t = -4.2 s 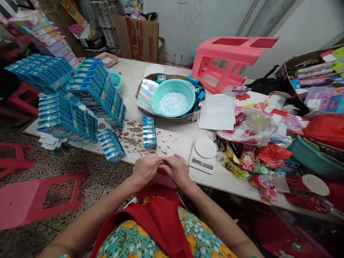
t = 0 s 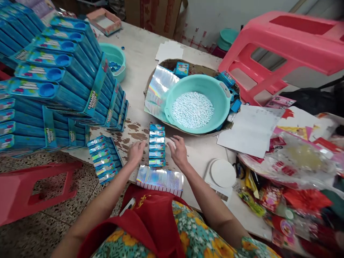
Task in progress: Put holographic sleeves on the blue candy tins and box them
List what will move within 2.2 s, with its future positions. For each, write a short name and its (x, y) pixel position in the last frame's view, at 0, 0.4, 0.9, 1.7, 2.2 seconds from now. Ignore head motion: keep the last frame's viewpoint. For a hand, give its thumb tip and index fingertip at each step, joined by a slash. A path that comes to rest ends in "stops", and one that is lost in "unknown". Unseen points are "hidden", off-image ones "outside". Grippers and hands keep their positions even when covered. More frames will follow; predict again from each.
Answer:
holographic sticker strip: hidden hidden hidden (165, 144) (155, 132)
right hand: (170, 146)/(170, 140) (180, 176)/(179, 175) (181, 185)/(178, 180) (176, 143)/(177, 146) (160, 130)/(161, 133)

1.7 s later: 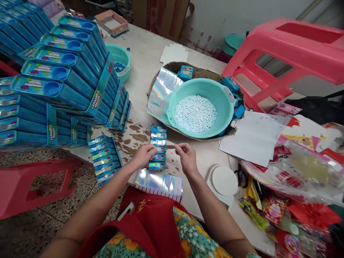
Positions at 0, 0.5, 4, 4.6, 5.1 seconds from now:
white paper sheet: (252, 138) (252, 138) (251, 133) (227, 217) (176, 166)
holographic sticker strip: (166, 147) (157, 134) hidden hidden hidden
left hand: (159, 150)/(158, 152) (154, 136)/(152, 139) unknown
right hand: (178, 146)/(178, 149) (162, 133)/(163, 135) (277, 156)/(277, 159) (309, 221)/(295, 214) (235, 154)/(237, 154)

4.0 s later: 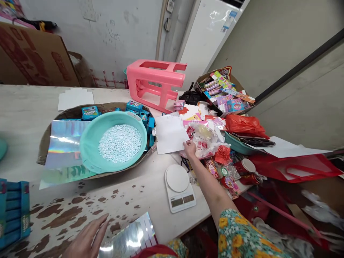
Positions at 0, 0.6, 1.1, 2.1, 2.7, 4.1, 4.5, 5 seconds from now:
white paper sheet: (171, 133) (182, 227) (136, 209) (139, 201) stops
slim pen: hidden hidden hidden (123, 225) (136, 197) (128, 203) (125, 200) (122, 198)
right hand: (187, 142)/(188, 144) (195, 194)/(195, 189) (171, 156)/(173, 154) (132, 209)/(129, 211) (126, 199)/(126, 197) (118, 205)/(118, 204) (114, 202)/(115, 200) (112, 201)/(113, 200)

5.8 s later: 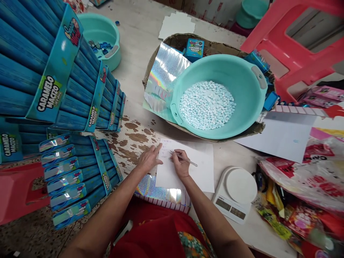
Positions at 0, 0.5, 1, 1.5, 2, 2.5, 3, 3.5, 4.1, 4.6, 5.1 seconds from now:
slim pen: (184, 158) (178, 168) (177, 167) (176, 167) (177, 168) (177, 169) (194, 168) (199, 184) (194, 186) (197, 182) (196, 176)
left hand: (161, 163)/(161, 145) (162, 162)/(161, 144) (162, 162)/(161, 144) (162, 162)/(161, 144) (162, 162)/(161, 144) (162, 162)/(161, 144) (151, 154)/(152, 148) (160, 167)/(158, 170) (165, 178)/(164, 178) (164, 182)/(163, 180) (164, 176)/(163, 177)
right hand: (174, 154)/(174, 153) (169, 161)/(170, 161) (169, 160)/(169, 160) (169, 160)/(169, 160) (169, 161)/(169, 161) (170, 161)/(169, 161) (182, 162)/(182, 162) (182, 178)/(183, 177) (180, 185)/(179, 182) (183, 179)/(181, 178) (184, 174)/(182, 175)

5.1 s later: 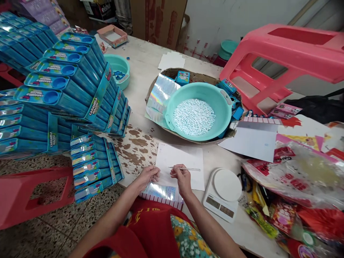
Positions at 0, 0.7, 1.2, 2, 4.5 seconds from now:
slim pen: (185, 168) (182, 163) (182, 163) (185, 179) hidden
left hand: (160, 169)/(160, 172) (163, 162)/(163, 163) (167, 161)/(166, 162) (172, 175)/(170, 178) (141, 171)/(145, 169)
right hand: (175, 166)/(174, 168) (173, 161)/(173, 163) (173, 161)/(172, 163) (175, 177)/(174, 179) (204, 177)/(209, 169)

